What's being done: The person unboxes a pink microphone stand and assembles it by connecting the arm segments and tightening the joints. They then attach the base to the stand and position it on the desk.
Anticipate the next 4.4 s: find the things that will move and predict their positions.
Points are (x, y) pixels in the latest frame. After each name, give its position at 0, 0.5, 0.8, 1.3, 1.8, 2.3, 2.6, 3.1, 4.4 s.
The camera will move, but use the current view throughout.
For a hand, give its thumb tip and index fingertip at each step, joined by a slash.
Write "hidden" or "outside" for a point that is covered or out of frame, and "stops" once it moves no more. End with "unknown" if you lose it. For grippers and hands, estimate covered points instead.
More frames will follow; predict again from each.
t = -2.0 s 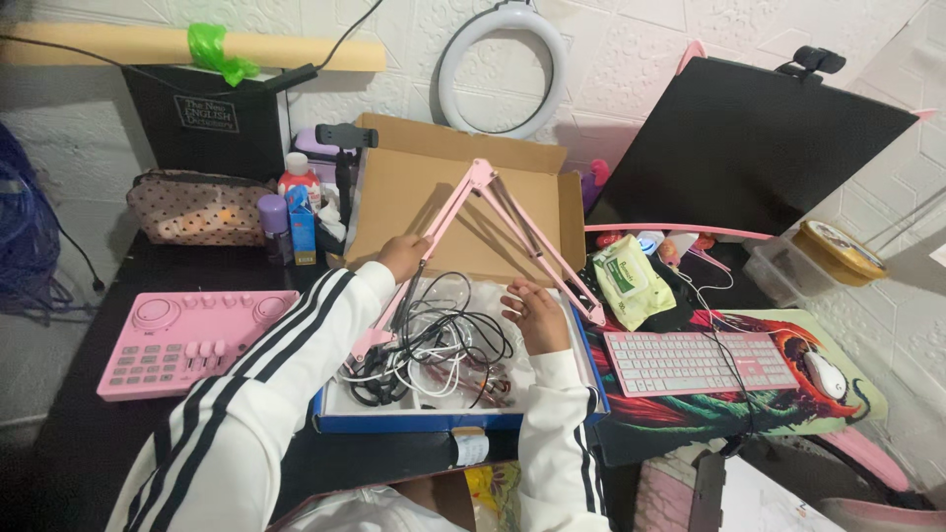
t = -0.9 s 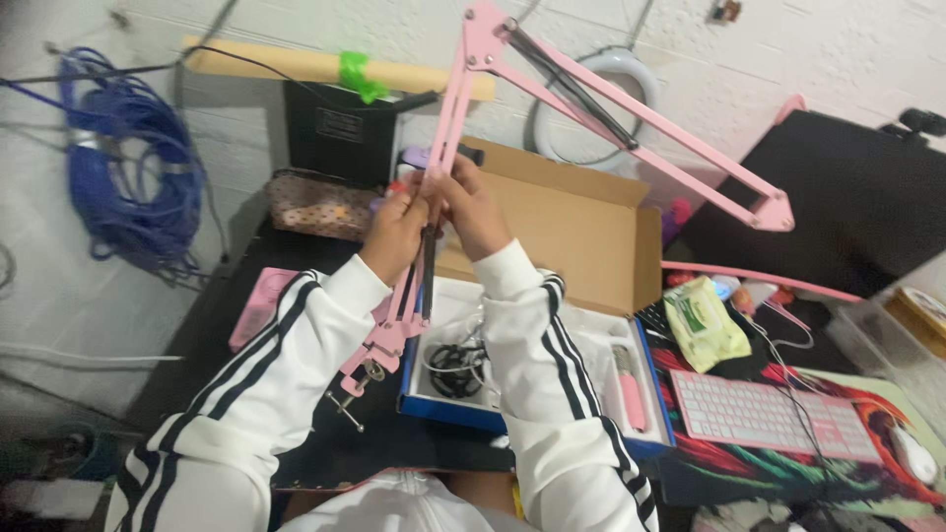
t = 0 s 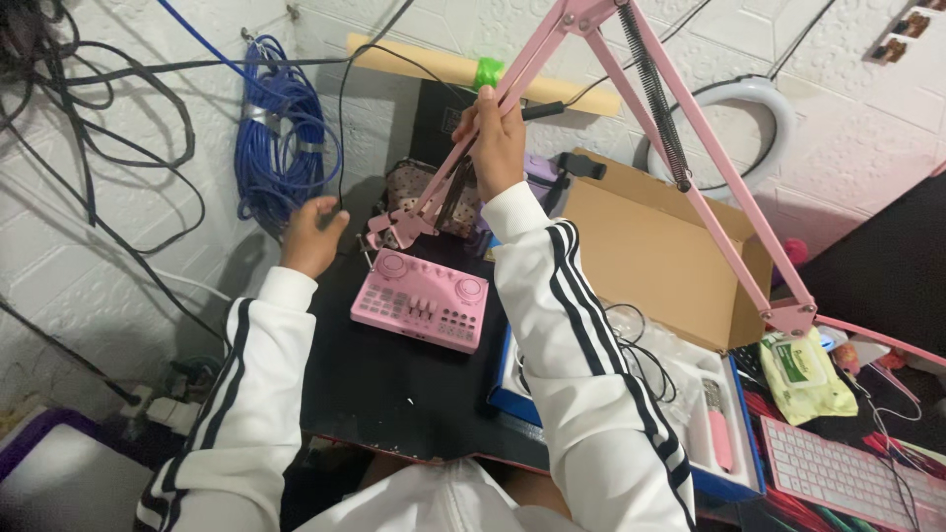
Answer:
pink microphone boom arm stand: (585, 15) (513, 7) (478, 25) (446, 14) (401, 41) (391, 54) (394, 52) (385, 48) (348, 51)
left hand: (345, 215)/(332, 201) (340, 227)/(325, 221) (339, 214)/(331, 215) (332, 215)/(341, 212) (346, 244)/(348, 240) (339, 245)/(341, 251) (341, 260)/(338, 253) (336, 241)/(331, 246) (354, 241)/(352, 246)
right hand: (488, 89)/(481, 113) (417, 75)/(416, 103) (388, 81)/(393, 99) (371, 70)/(377, 91) (350, 99)/(354, 113) (347, 111)/(350, 120) (345, 110)/(350, 119) (341, 111)/(345, 120) (324, 115)/(334, 124)

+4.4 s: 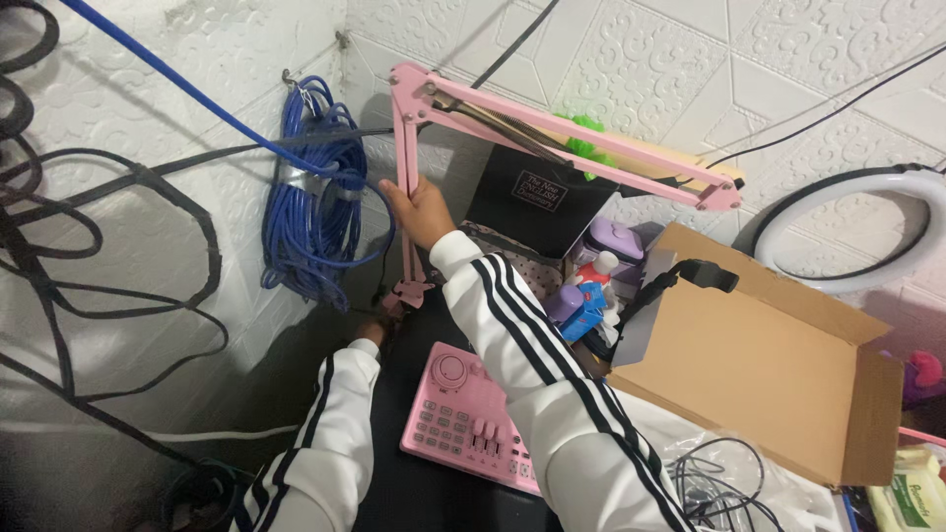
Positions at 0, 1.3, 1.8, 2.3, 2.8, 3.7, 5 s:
pink microphone boom arm stand: (412, 93) (420, 92) (411, 92) (406, 93) (393, 94) (391, 95) (411, 87)
left hand: (400, 305)/(396, 307) (400, 314)/(401, 296) (410, 319)/(419, 307) (401, 302)/(405, 299) (425, 273)/(434, 280) (404, 298)/(409, 300) (414, 313)/(415, 310)

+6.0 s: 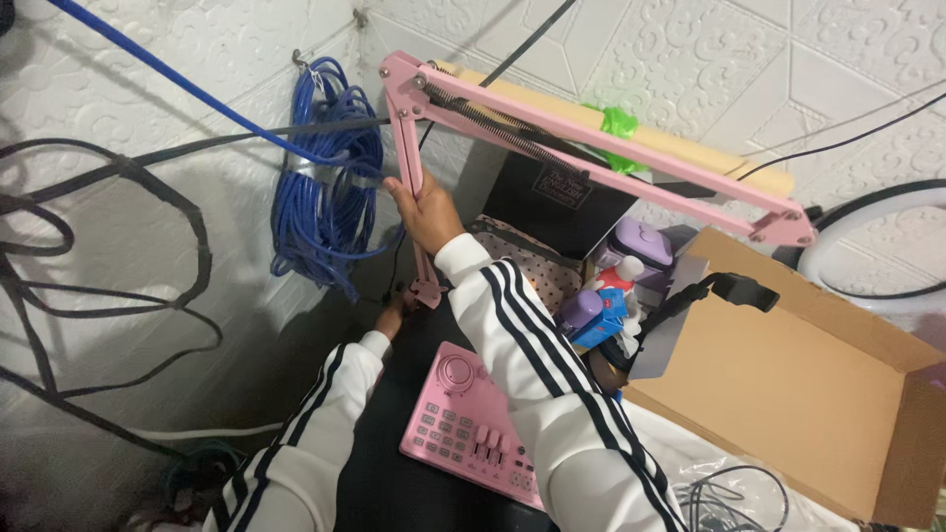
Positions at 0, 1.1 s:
pink microphone boom arm stand: (405, 86) (371, 83)
right hand: (389, 183)/(401, 181) (382, 192)/(387, 212)

